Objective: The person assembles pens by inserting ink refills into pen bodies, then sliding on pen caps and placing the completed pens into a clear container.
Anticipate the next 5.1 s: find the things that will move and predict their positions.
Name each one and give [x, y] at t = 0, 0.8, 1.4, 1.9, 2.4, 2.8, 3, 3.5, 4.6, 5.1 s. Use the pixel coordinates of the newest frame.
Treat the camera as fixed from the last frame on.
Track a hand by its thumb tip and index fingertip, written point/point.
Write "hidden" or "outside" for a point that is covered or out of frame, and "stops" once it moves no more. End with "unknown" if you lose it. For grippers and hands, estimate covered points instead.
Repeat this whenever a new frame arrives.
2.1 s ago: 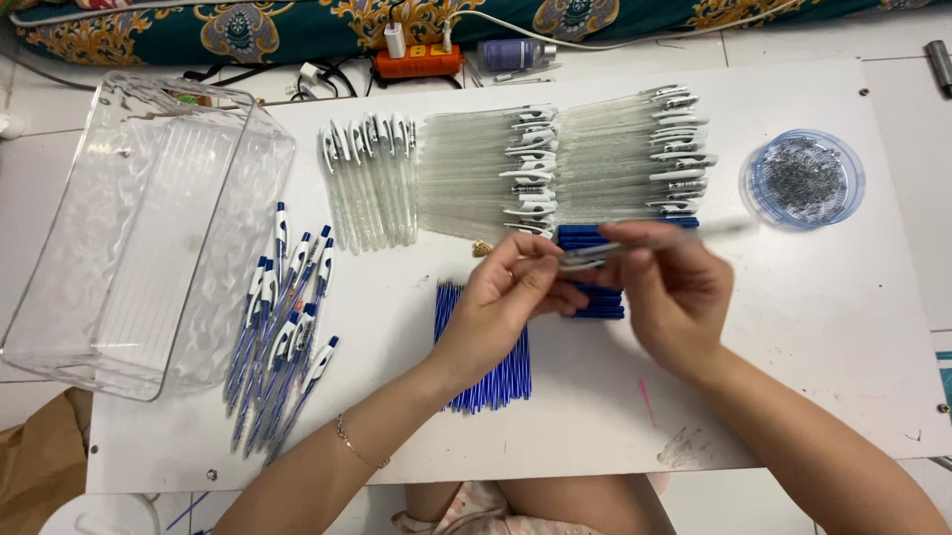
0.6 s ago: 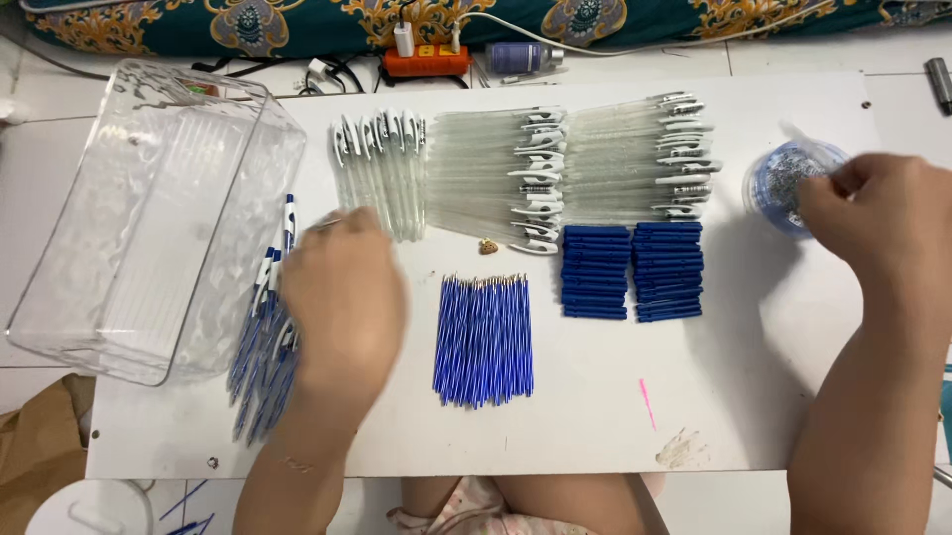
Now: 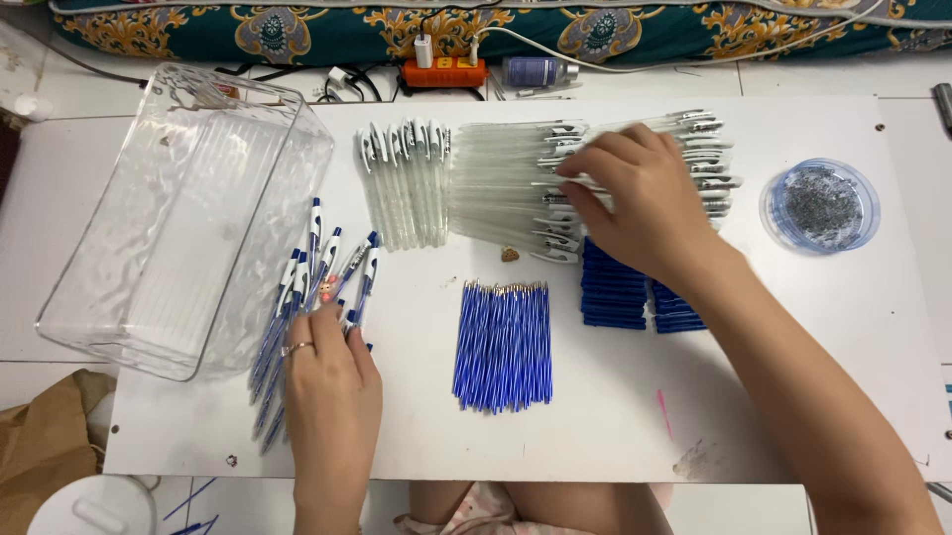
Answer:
clear pen barrel with white clip: [573, 181] [537, 162] hidden hidden hidden hidden hidden hidden hidden hidden
clear pen with white clip: [327, 342] [326, 343] [499, 298] [539, 284] [522, 273] [495, 252] [491, 256] [433, 230] [518, 172] [713, 236]
blue ink refill: hidden hidden hidden hidden hidden hidden hidden [690, 188] [542, 350] hidden
dark blue pen plunger cap: hidden hidden hidden [622, 272] [703, 242] hidden hidden hidden hidden hidden
left hand: [351, 338]/[341, 313] [365, 325]/[347, 322] [604, 235]/[608, 250] [564, 277]/[571, 265] [560, 270]/[595, 241] [578, 266]/[575, 263] [570, 262]/[581, 264] [517, 212]/[527, 214] [440, 192]/[454, 175] [550, 267]/[568, 254]
right hand: [571, 184]/[564, 175] [574, 167]/[563, 169] [596, 281]/[588, 277] [615, 267]/[613, 268] [780, 182]/[785, 178] [581, 283]/[561, 285] [578, 282]/[567, 280] [776, 191]/[772, 210] [534, 368]/[522, 346] [687, 241]/[653, 233]

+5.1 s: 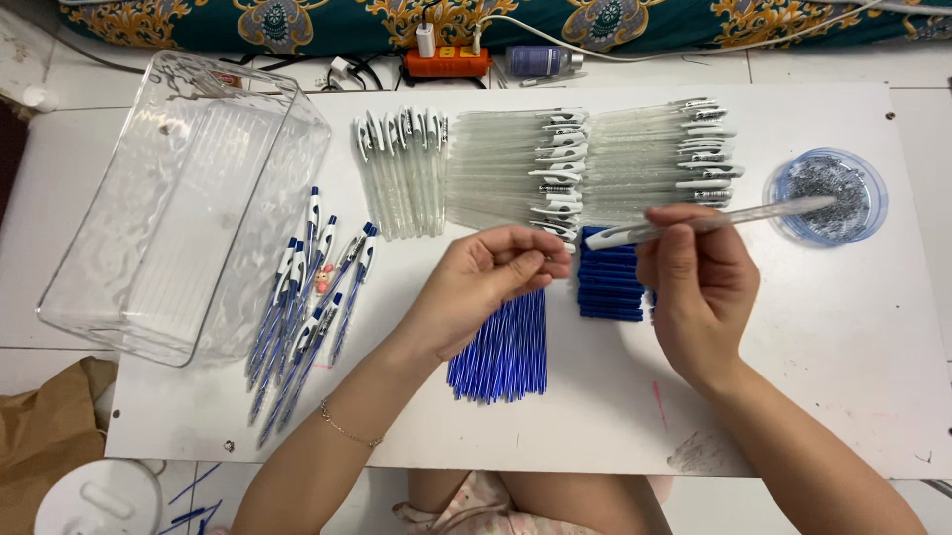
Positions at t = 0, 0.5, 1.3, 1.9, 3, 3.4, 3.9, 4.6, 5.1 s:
clear pen with white clip: [707, 221] [578, 244] [384, 171] hidden hidden hidden hidden hidden hidden
clear pen with white clip: [350, 378] [350, 378] [350, 378] [350, 378] [359, 372] [359, 373] [367, 379] [486, 344] [544, 316]
dark blue pen plunger cap: [384, 339] [384, 339] [384, 339] hidden [391, 330] [390, 330] [396, 344] [576, 333] [619, 321]
left hand: [543, 253]/[561, 240] [363, 143]/[371, 134] [314, 130]/[319, 124] [574, 267]/[566, 229] [376, 359]/[367, 343] [374, 358]/[367, 345] [378, 367]/[371, 356] [548, 335]/[560, 326] [576, 319]/[599, 324]
right hand: [680, 227]/[647, 219] [569, 228]/[568, 229] [417, 155]/[410, 163] [598, 223]/[595, 223] [645, 263]/[626, 255] [616, 275]/[623, 283] [614, 278]/[612, 272] [581, 338]/[577, 330] [627, 305]/[637, 317]

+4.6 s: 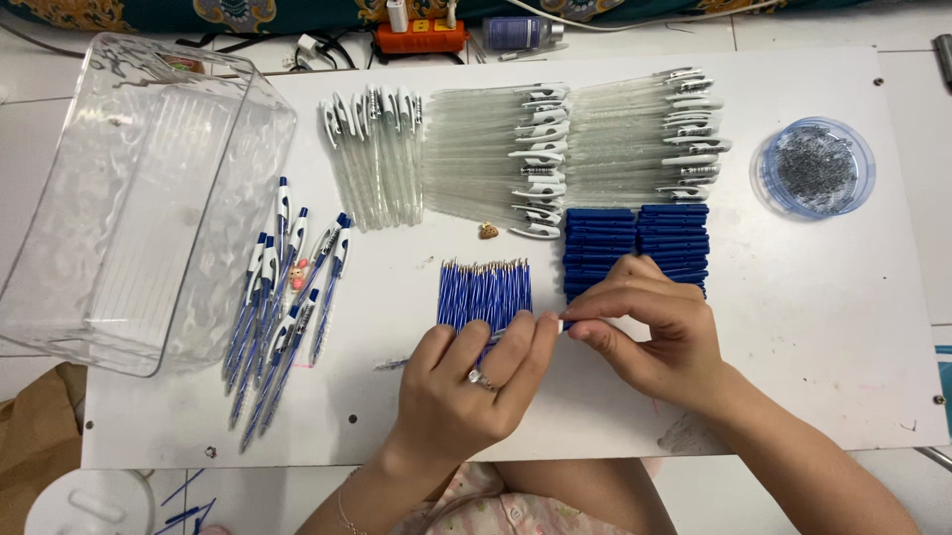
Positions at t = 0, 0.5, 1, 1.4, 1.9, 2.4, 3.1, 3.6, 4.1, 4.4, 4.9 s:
clear pen with white clip: [473, 343] [541, 309] [488, 253] [497, 245] [505, 280] [456, 231] [427, 244] [429, 240] [437, 244] [457, 270] [421, 208]
blue ink refill: hidden hidden [522, 246] [537, 242] [589, 284] [708, 225] [520, 329] [524, 335] [526, 337] hidden hidden
dark blue pen plunger cap: [567, 324] [612, 309] [619, 258] [607, 256] hidden hidden hidden hidden hidden hidden hidden
left hand: [538, 329]/[550, 318] [567, 309]/[590, 313] [494, 256]/[524, 248] [512, 252]/[539, 241] [510, 281]/[577, 273] [462, 216]/[512, 212] [501, 222]/[523, 225] [503, 236]/[535, 237] [506, 243]/[540, 246] [548, 291]/[548, 293] [429, 210]/[467, 173]
right hand: [572, 329]/[568, 320] [619, 293]/[630, 304] [642, 263]/[648, 267] [636, 258]/[646, 269] [597, 295]/[605, 289] [783, 248]/[811, 255] [515, 395]/[506, 391] [536, 381]/[521, 372] [521, 392]/[529, 369] [586, 301]/[557, 287] [661, 245]/[642, 219]

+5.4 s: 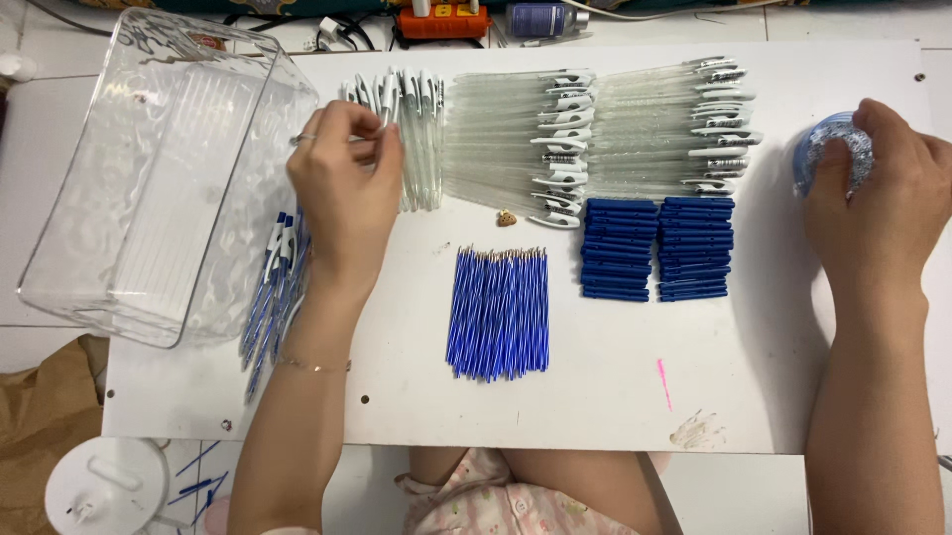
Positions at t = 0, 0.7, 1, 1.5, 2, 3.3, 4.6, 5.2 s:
clear pen with white clip: hidden hidden hidden [340, 276] [452, 269] [504, 208] [501, 211] [524, 253]
dark blue pen plunger cap: hidden hidden hidden [360, 214] [491, 239] [635, 250] hidden hidden
left hand: [389, 126]/[380, 132] [421, 106]/[413, 106] [344, 205]/[335, 202] [335, 288]/[323, 285] [445, 267]/[453, 253] [493, 199]/[503, 205] [517, 188]/[520, 196] [552, 231]/[548, 228]
right hand: [845, 147]/[861, 110] [794, 159]/[820, 134] [794, 162]/[821, 130] [800, 152]/[815, 128] [708, 214]/[703, 190] [659, 262]/[672, 263] [681, 234]/[679, 237] [658, 248]/[660, 259]

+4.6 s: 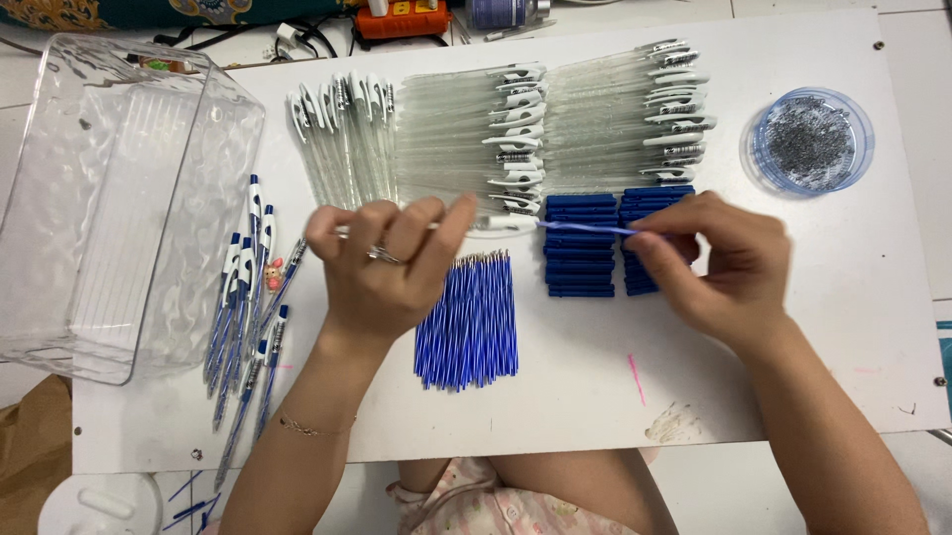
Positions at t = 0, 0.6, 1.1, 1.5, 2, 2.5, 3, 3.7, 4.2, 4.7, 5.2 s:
clear pen with white clip: [439, 226] [464, 269] [437, 241] [432, 216] [444, 227] [467, 264] [475, 263] [305, 144] [318, 161] [327, 161] hidden
blue ink refill: [577, 227] [569, 245] [613, 236] [535, 261] [502, 319] hidden hidden hidden hidden hidden hidden
left hand: [462, 197]/[466, 206] [498, 241]/[496, 237] [464, 219]/[470, 216] [442, 217]/[457, 174] [445, 217]/[490, 191] [518, 277]/[523, 249] [544, 304]/[522, 255] [312, 143]/[306, 152] [330, 140]/[329, 148] [307, 136]/[313, 129] [284, 381]/[269, 365]
right hand: [636, 232]/[635, 235] [613, 248]/[616, 259] [647, 233]/[662, 236] [588, 323]/[568, 324] [484, 369]/[479, 364] [572, 274]/[529, 260] [564, 269]/[536, 283] [818, 135]/[824, 114] [783, 144]/[785, 127] stops

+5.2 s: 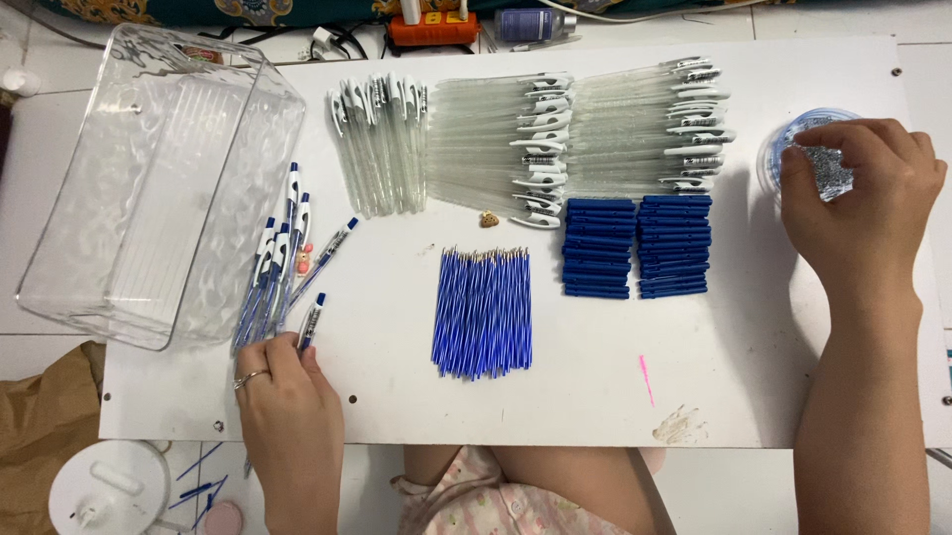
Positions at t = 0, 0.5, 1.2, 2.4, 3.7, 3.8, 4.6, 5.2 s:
clear pen with white clip: [299, 357] [538, 255] [529, 281] [477, 237] [511, 248] [516, 251] [488, 253] [434, 217]
blue ink refill: hidden hidden hidden [588, 215] [625, 226] [629, 226] [610, 250] [511, 313]
dark blue pen plunger cap: [320, 299] [630, 261] [647, 260] [750, 182] hidden hidden hidden hidden
left hand: [306, 360]/[294, 344] [556, 258]/[563, 248] [534, 277]/[553, 290] [472, 237]/[510, 222] [515, 249]/[547, 231] [517, 252]/[549, 234] [537, 263]/[526, 232] [481, 210]/[464, 177]
right hand: [797, 158]/[798, 141] [630, 265]/[621, 249] [680, 241]/[679, 267] [798, 176]/[815, 174] [658, 232]/[647, 210] [664, 220]/[654, 214] [647, 235]/[634, 241] [505, 355]/[496, 351]

